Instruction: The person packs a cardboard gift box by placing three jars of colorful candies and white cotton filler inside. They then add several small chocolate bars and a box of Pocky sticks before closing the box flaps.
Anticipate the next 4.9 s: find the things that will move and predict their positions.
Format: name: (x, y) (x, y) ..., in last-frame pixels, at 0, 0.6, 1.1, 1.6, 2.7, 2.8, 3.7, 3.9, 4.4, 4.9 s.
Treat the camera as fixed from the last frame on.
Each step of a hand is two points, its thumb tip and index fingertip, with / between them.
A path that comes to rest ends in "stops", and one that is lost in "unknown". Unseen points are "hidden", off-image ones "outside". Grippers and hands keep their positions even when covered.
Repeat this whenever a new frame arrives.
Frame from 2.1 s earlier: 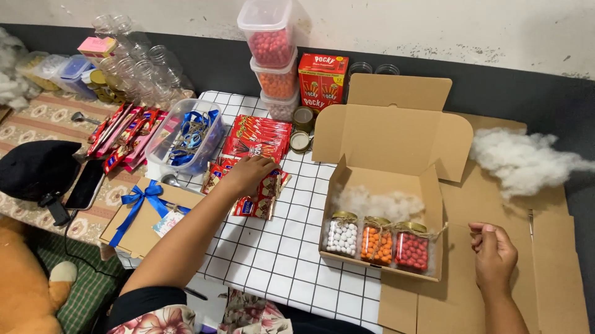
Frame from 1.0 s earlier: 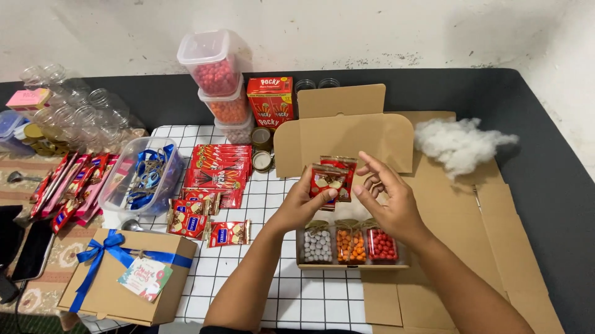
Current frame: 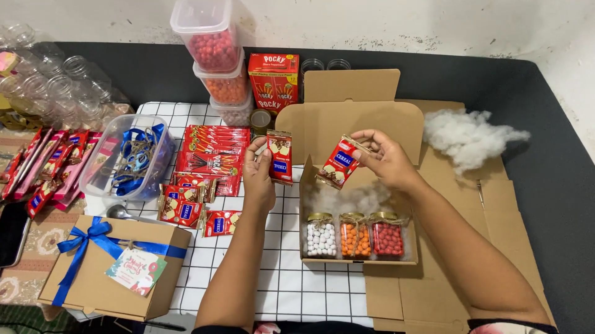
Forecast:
small red cereal bar packet: (341, 162) (321, 201) stops
small red cereal bar packet: (280, 158) (280, 160) (283, 161) (289, 163) (289, 164) (289, 164) (323, 185) (346, 185) (354, 204) (348, 206)
left hand: (267, 151)/(264, 141) (270, 152)/(268, 143) (273, 152)/(271, 144) (278, 153)/(277, 145) (280, 155)/(278, 146) (279, 155)/(277, 146) (315, 173)/(290, 147) (284, 156)/(274, 144) (280, 156)/(273, 145) (235, 146)/(232, 138)
right hand: (353, 154)/(354, 133) (307, 194)/(306, 185) (324, 198)/(316, 181) (309, 197)/(309, 184) (334, 193)/(329, 188) (329, 199)/(324, 193) (330, 179)/(321, 154) (356, 178)/(347, 168) (362, 199)/(362, 193) (346, 191)/(341, 179)

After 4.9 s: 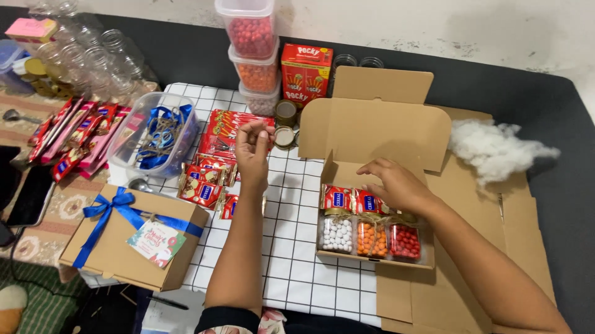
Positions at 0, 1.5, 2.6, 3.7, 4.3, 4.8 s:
small red cereal bar packet: (230, 207) (370, 172) (390, 204) (396, 204) stops
left hand: (263, 131)/(262, 123) (183, 139)/(177, 133) (203, 137)/(196, 130) (243, 152)/(252, 133) (246, 171)/(250, 150) (251, 169)/(250, 133)
right hand: (367, 188)/(363, 176) (379, 169)/(377, 166) (384, 201)/(377, 189) (459, 193)/(453, 193) (453, 197)/(447, 196) (453, 198)/(447, 197)

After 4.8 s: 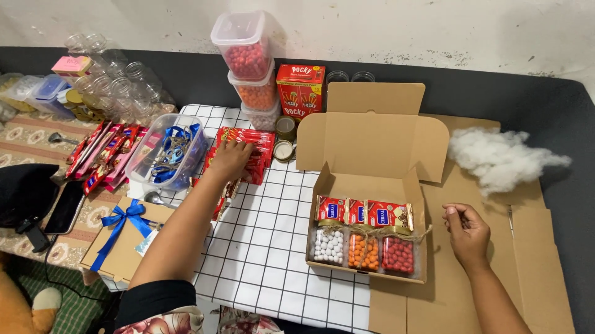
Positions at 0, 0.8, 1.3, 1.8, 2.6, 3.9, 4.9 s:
red Pocky sachet: hidden hidden hidden (260, 132) (336, 176) (346, 208) (355, 210)
red Pocky sachet: hidden hidden hidden hidden hidden (276, 162) (308, 174)
left hand: (251, 181)/(251, 147) (253, 177)/(260, 159) (251, 179)/(256, 157) (267, 144)/(260, 131) (325, 172)/(329, 154) (270, 153)/(274, 142) (313, 166)/(317, 156)
right hand: (451, 209)/(445, 208) (453, 209)/(448, 207) (454, 209)/(448, 207) (483, 200)/(475, 199) (348, 199)/(352, 169) (366, 208)/(362, 196) (326, 189)/(331, 171)

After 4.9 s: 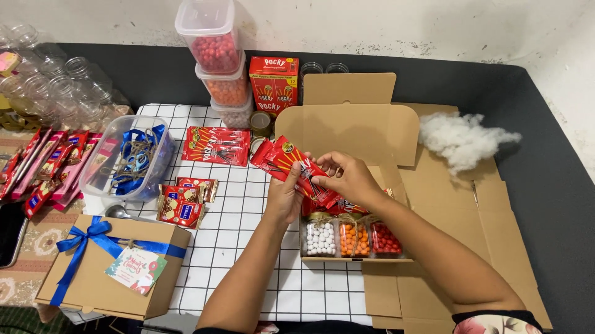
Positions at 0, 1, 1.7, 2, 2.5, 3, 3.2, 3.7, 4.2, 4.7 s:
red Pocky sachet: (303, 172) (333, 179) (350, 201) (351, 200) (355, 204) (355, 204) (355, 204) hidden hidden hidden
red Pocky sachet: hidden (293, 169) (283, 176) (287, 178) (291, 171) (308, 174) (308, 173) (330, 197) (329, 201) (325, 199)
red Pocky sachet: hidden hidden hidden hidden (258, 156) (271, 161) (273, 161) (258, 164) (269, 166) (293, 167)
left hand: (300, 162)/(302, 152) (321, 174)/(312, 159) (265, 164)/(276, 149) (267, 162)/(276, 147) (277, 159)/(286, 149) (300, 162)/(298, 152) (302, 163)/(299, 151) (239, 157)/(251, 143) (249, 159)/(263, 145) (280, 159)/(292, 146)
right hand: (316, 184)/(318, 166) (347, 170)/(349, 165) (361, 195)/(362, 192) (365, 198)/(362, 193) (362, 184)/(359, 175) (315, 183)/(317, 165) (318, 177)/(318, 167) (342, 193)/(337, 186) (335, 197)/(331, 191) (331, 167)/(327, 158)

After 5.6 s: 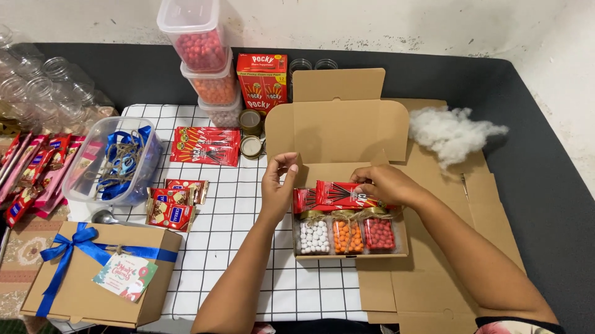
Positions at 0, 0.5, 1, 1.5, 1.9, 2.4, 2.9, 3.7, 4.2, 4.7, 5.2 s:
red Pocky sachet: (348, 194) (349, 198) (351, 197) (350, 197) (361, 195) stops
left hand: (296, 166)/(295, 154) (294, 165)/(294, 154) (290, 163)/(291, 153) (287, 162)/(290, 153) (278, 162)/(272, 152) (283, 165)/(274, 154) (298, 165)/(309, 174) (298, 179)/(279, 158) (295, 178)/(271, 160) (297, 178)/(288, 156) (308, 171)/(290, 156)
right hand: (358, 191)/(358, 188) (362, 197)/(354, 186) (361, 197)/(351, 181) (354, 199)/(343, 185) (401, 147)/(402, 130) (397, 151)/(415, 134) (388, 166)/(371, 173) (372, 178)/(386, 151) (375, 173)/(401, 149) (374, 174)/(400, 148) (375, 174)/(387, 159)

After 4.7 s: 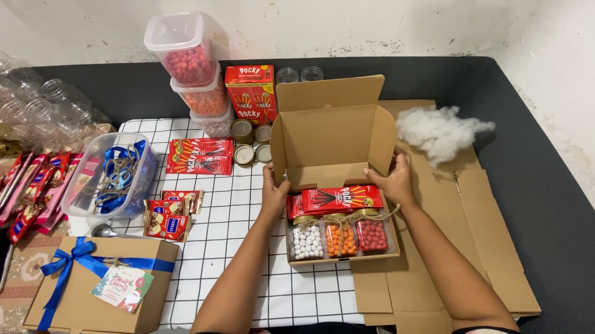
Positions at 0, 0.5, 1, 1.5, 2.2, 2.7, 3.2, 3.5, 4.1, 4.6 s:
open cardboard gift box: (338, 189) (339, 190) (340, 192) (341, 186) (340, 184) (343, 189) (343, 190) (345, 199) (349, 209) (351, 214)
left hand: (290, 183)/(280, 162) (298, 175)/(280, 162) (300, 196)/(294, 171) (298, 189)/(298, 169) (293, 199)/(293, 172) (279, 191)/(287, 172) (293, 192)/(296, 170) (295, 200)/(295, 179) (288, 188)/(296, 174) (296, 210)/(296, 174)
right hand: (365, 175)/(390, 148) (366, 175)/(378, 160) (372, 198)/(382, 179) (375, 173)/(381, 163) (416, 163)/(389, 153) (399, 179)/(391, 162) (401, 179)/(386, 157) (397, 187)/(382, 165) (413, 181)/(380, 171) (396, 183)/(388, 174)

